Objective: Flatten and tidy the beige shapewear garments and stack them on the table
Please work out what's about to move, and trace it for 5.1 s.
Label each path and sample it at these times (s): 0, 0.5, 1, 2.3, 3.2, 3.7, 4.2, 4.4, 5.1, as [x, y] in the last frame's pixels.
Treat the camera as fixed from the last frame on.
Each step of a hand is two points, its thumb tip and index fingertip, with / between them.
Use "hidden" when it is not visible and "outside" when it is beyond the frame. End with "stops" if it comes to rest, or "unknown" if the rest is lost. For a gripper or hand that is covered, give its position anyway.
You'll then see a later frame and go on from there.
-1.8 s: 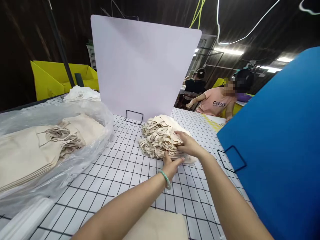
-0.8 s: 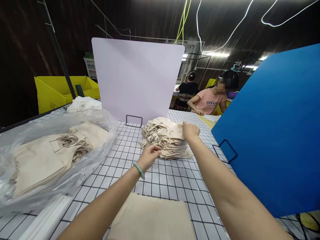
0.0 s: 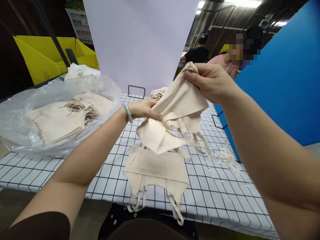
beige shapewear garment: [181, 101] [168, 125] [151, 131] [164, 116] [157, 168] [159, 167] [157, 169] [156, 168] [159, 168]
beige shapewear garment: [159, 137] [165, 143] [151, 138] [151, 133] [151, 133] [150, 128] [147, 129] stops
left hand: [163, 118]/[165, 110] [136, 129]/[139, 120] [133, 129]/[134, 125] [133, 104]/[126, 103] [135, 146]/[133, 145] [133, 125]/[136, 119] [133, 154]/[130, 153] [134, 154]/[132, 153] [134, 152]/[135, 144]
right hand: [184, 74]/[181, 77] [199, 106]/[195, 109] [170, 130]/[168, 128] [196, 106]/[198, 105] [182, 158]/[182, 152] [166, 136]/[164, 130] [180, 163]/[185, 163] [181, 163]/[184, 166] [183, 159]/[188, 150]

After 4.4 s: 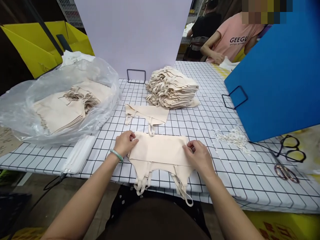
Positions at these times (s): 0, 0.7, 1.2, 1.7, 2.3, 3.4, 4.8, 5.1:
beige shapewear garment: [159, 152] [162, 152] [160, 149] [161, 152] [167, 154] [162, 155] [160, 151] [160, 151]
beige shapewear garment: [147, 114] [147, 114] [147, 114] [147, 114] [147, 114] [147, 114] [147, 105] [157, 73]
left hand: [136, 140]/[134, 139] [136, 138]/[137, 130] [136, 137]/[139, 129] [183, 162]/[186, 148] [168, 149]/[172, 140] [132, 191]/[132, 191] [152, 100]/[160, 95] [142, 95]/[141, 91]
right hand: [185, 146]/[188, 149] [188, 142]/[193, 133] [189, 145]/[189, 136] [190, 199]/[192, 204] [199, 201]/[205, 193] [142, 157]/[137, 144] [153, 92]/[153, 91] [177, 47]/[175, 47]

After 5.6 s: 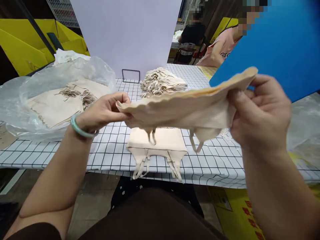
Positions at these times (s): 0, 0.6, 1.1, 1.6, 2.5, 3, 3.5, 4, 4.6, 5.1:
beige shapewear garment: [182, 110] [157, 145] [157, 142] [157, 141] [159, 142] [159, 140] stops
left hand: [134, 118]/[127, 110] [137, 135]/[135, 129] [135, 129]/[135, 124] [149, 139]/[148, 127] [140, 182]/[140, 188] [143, 147]/[148, 148] [144, 145]/[146, 148] [142, 181]/[141, 181] [148, 139]/[148, 129] [150, 93]/[151, 90]
right hand: [201, 106]/[203, 95] [180, 138]/[182, 133] [181, 136]/[181, 131] [167, 134]/[167, 126] [139, 141]/[132, 134] [157, 145]/[155, 147] [149, 151]/[145, 153] [150, 143]/[145, 133] [160, 137]/[158, 127] [175, 95]/[173, 95]

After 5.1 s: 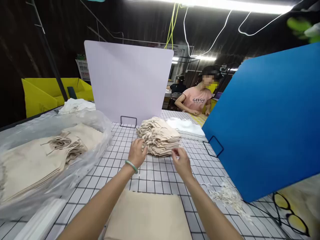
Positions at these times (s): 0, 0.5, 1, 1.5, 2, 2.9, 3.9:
small bunch of beige shapewear: hidden hidden hidden [151, 126] [146, 141] [129, 169] [136, 169]
large pile of beige shapewear: [158, 137] [158, 137] [153, 137] [149, 139] [155, 135] stops
left hand: [146, 147]/[147, 143] [169, 150]/[164, 153] [144, 143]/[141, 144] [146, 145]/[138, 143] [143, 137]/[143, 132] [130, 157]/[134, 142] [121, 152]/[123, 144]
right hand: [172, 151]/[170, 150] [181, 136]/[176, 137] [170, 145]/[172, 143] [162, 137]/[161, 138] [140, 137]/[135, 137] [139, 148]/[137, 147] [155, 160]/[153, 157]

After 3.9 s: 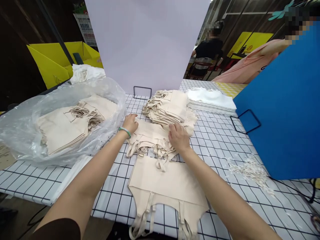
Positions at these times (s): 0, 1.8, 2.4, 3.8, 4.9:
neat stack of beige shapewear: [167, 188] [167, 188] [164, 180] outside [176, 181]
beige shapewear garment: [151, 133] [183, 198] [167, 180] outside [177, 180]
left hand: [135, 123]/[137, 116] [134, 185]/[135, 176] [139, 163]/[137, 167] unknown
right hand: [171, 131]/[169, 129] [246, 211]/[242, 197] [198, 178]/[197, 178] outside [205, 179]/[204, 170]

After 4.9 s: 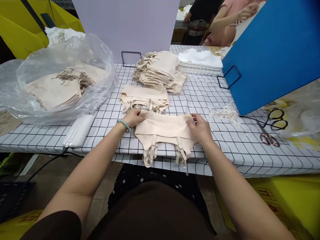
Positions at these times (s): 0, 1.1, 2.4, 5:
neat stack of beige shapewear: [166, 131] [168, 131] [168, 131] [174, 93]
beige shapewear garment: [166, 129] [166, 128] [168, 130] [172, 85]
left hand: [146, 120]/[145, 118] [188, 135]/[191, 124] [184, 128]/[187, 118] [111, 77]/[118, 78]
right hand: [187, 121]/[187, 116] [195, 169]/[191, 164] [188, 165]/[189, 160] [201, 75]/[195, 79]

